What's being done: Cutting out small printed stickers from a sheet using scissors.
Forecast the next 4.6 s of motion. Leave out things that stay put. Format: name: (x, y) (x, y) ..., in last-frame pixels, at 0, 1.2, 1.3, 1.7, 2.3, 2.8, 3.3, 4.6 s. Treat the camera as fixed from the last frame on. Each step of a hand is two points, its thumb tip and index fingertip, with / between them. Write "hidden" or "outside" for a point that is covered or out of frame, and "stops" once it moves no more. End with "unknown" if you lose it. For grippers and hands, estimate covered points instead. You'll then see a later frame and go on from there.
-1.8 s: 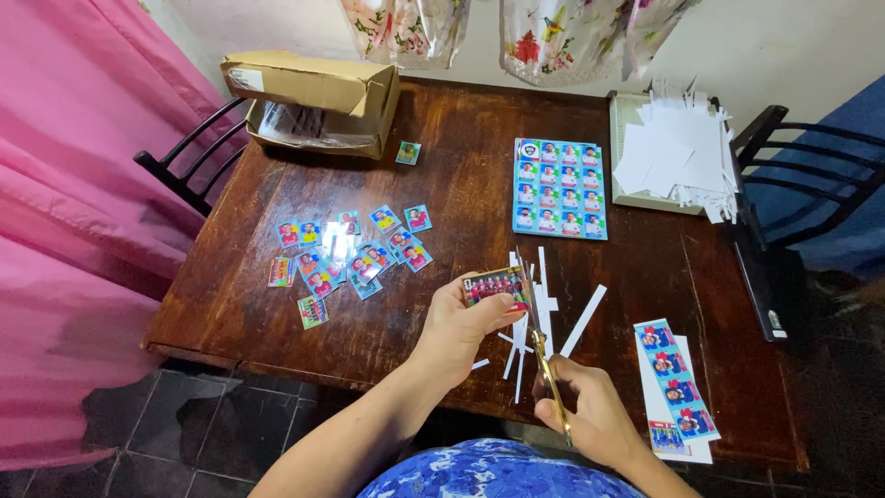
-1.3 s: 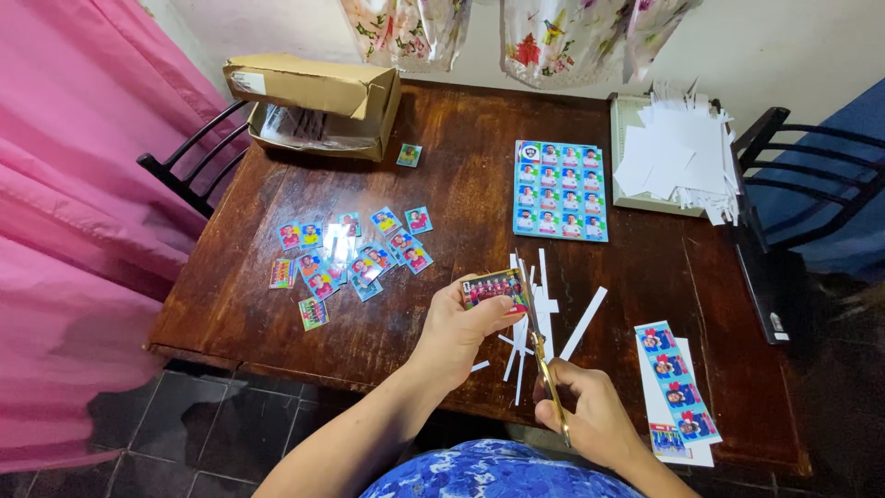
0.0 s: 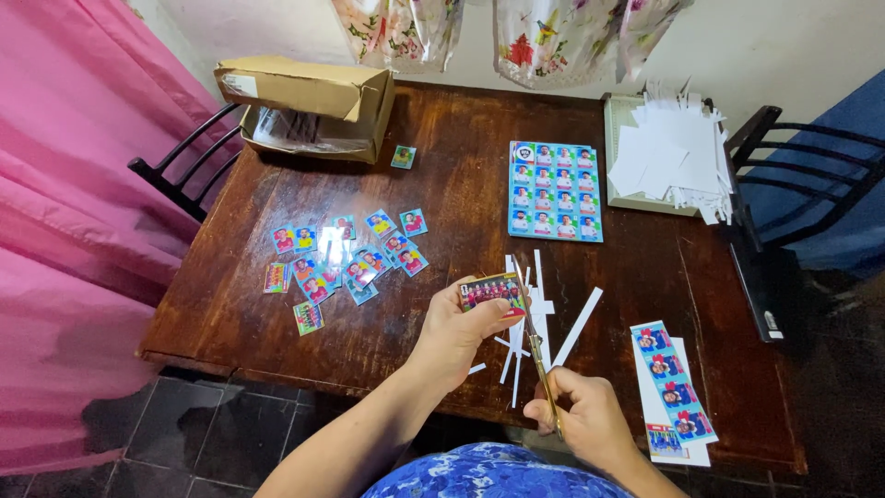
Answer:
gold-handled scissors: (536, 349) (541, 371) (544, 373) (565, 384) (637, 367) (692, 383) (728, 374) (569, 329)
red team photo sticker: (491, 295) (363, 246) (373, 233) (397, 230) stops
strip of four player stickers: (672, 382) (672, 382) (672, 382) (672, 382) (672, 382) (660, 370) (665, 359) (468, 278)
left hand: (506, 303)/(509, 287) (374, 256)/(368, 247) (377, 246)/(375, 238) (405, 283)/(402, 281) (520, 377)/(513, 325) (474, 372)/(473, 353) (478, 372)/(476, 358) (541, 284)/(545, 276)
right hand: (525, 407)/(544, 412) (530, 403)/(533, 422) (533, 406)/(533, 426) (550, 417)/(549, 428) (617, 391)/(617, 411) (671, 415)/(708, 413) (710, 391)/(728, 390) (573, 386)/(563, 382)

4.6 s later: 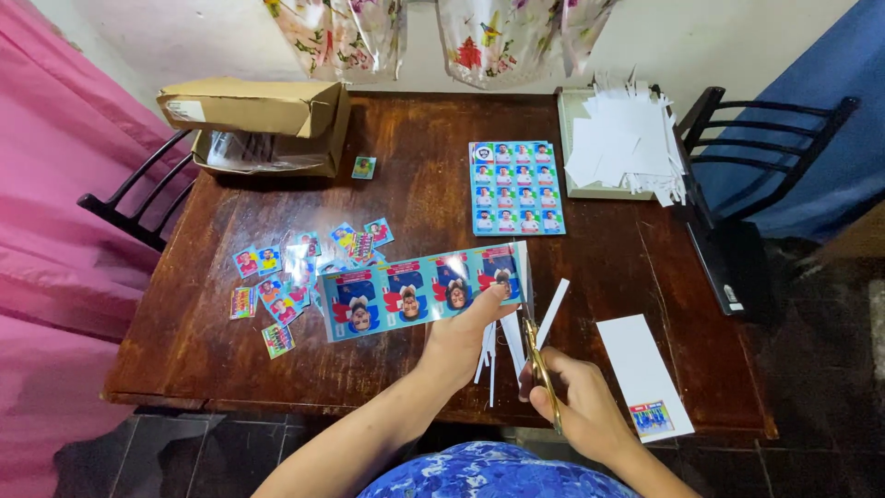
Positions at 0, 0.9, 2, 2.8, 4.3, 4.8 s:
right hand: (533, 391)/(530, 386) (533, 388)/(531, 387) (523, 391)/(537, 400) (527, 402)/(532, 392) (520, 406)/(535, 394) (514, 400)/(535, 402)

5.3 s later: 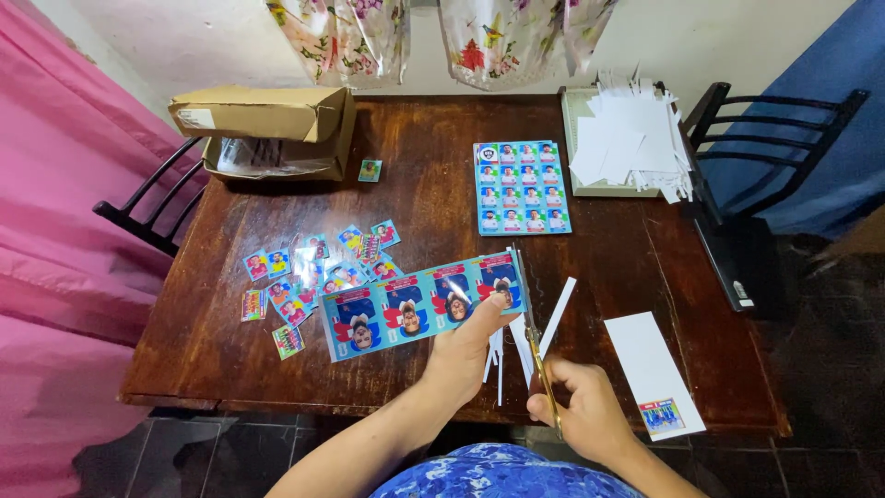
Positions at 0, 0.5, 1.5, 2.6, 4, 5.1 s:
gold-handled scissors: (532, 338) (531, 337) (535, 337) (515, 237) (535, 322) (540, 320)
strip of four player stickers: (423, 304) (423, 306) (426, 307) (471, 344) (423, 281) (430, 289)
left hand: (495, 300)/(502, 290) (495, 302)/(504, 295) (499, 304)/(503, 293) (438, 398)/(445, 378) (493, 277)/(507, 271) (497, 282)/(512, 273)
right hand: (522, 400)/(540, 399) (521, 397)/(540, 397) (522, 393)/(542, 397) (511, 281)/(518, 273) (547, 383)/(530, 380) (550, 383)/(536, 379)

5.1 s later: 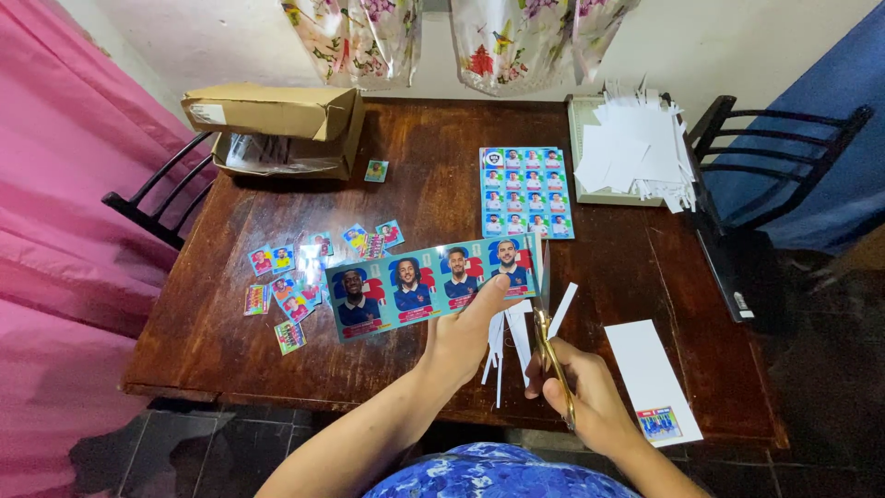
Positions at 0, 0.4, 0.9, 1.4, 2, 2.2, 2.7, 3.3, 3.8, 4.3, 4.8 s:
gold-handled scissors: (541, 321) (538, 321) (538, 324) (540, 318) (540, 323) (540, 323) (539, 323) (569, 305) (557, 257) (518, 325) (513, 327)
strip of four player stickers: (433, 286) (432, 287) (431, 289) (432, 286) (431, 286) (433, 287) (431, 288) (434, 287) (491, 227) (435, 187) (443, 193)
left hand: (500, 281)/(514, 274) (499, 283)/(512, 274) (496, 283)/(516, 282) (500, 281)/(516, 276) (497, 285)/(513, 281) (498, 286)/(515, 283) (498, 285)/(514, 281) (500, 292)/(509, 279) (486, 293)/(458, 242) (468, 278)/(450, 238) (483, 282)/(458, 242)
right hand: (549, 382)/(534, 379) (546, 385)/(534, 380) (534, 386)/(536, 386) (528, 380)/(539, 387) (543, 389)/(536, 388) (540, 388)/(536, 387) (527, 385)/(536, 387) (545, 361)/(549, 362) (518, 307)/(525, 306) (521, 389)/(516, 390) (510, 392)/(517, 384)

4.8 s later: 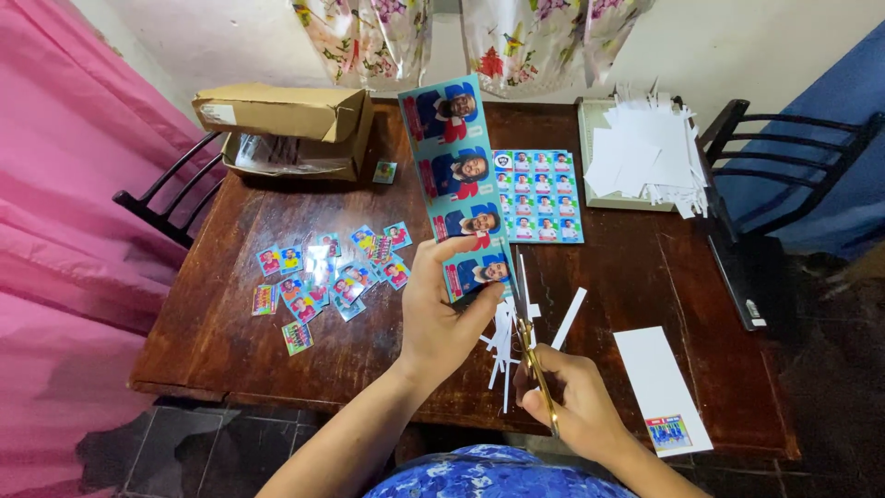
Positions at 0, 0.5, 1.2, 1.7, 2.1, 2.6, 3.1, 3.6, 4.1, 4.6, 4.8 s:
gold-handled scissors: (524, 329) (528, 330) (532, 330) (529, 332) (529, 333) (531, 334) (536, 355) (545, 343) (544, 338) stops
strip of four player stickers: (458, 194) (460, 195) (463, 197) (457, 199) (458, 201) (456, 213) (470, 242) (496, 266) stops
left hand: (496, 284)/(473, 243) (499, 287)/(476, 242) (503, 289)/(478, 245) (498, 290)/(472, 247) (499, 290)/(474, 248) (466, 274)/(468, 256) (476, 296)/(467, 239) (499, 318)/(490, 260) (501, 320)/(492, 260) (499, 318)/(488, 259) (498, 321)/(488, 254)
right hand: (522, 396)/(526, 388) (526, 394)/(530, 388) (528, 403)/(538, 394) (519, 398)/(537, 398) (520, 395)/(533, 398) (526, 399)/(542, 402) (557, 421)/(549, 425) (544, 402)/(538, 399) (538, 398)/(542, 397) (532, 398)/(544, 397) (553, 402)/(541, 396)

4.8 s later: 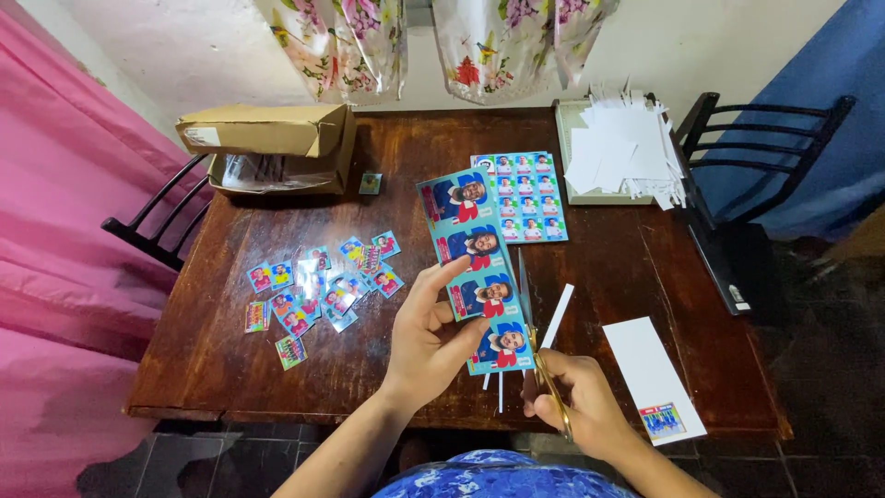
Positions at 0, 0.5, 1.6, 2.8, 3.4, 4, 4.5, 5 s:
right hand: (539, 400)/(532, 396) (528, 401)/(533, 395) (515, 397)/(535, 402) (523, 402)/(523, 389) (514, 391)/(532, 394) (519, 398)/(520, 383) (537, 391)/(514, 372) (521, 397)/(514, 376)

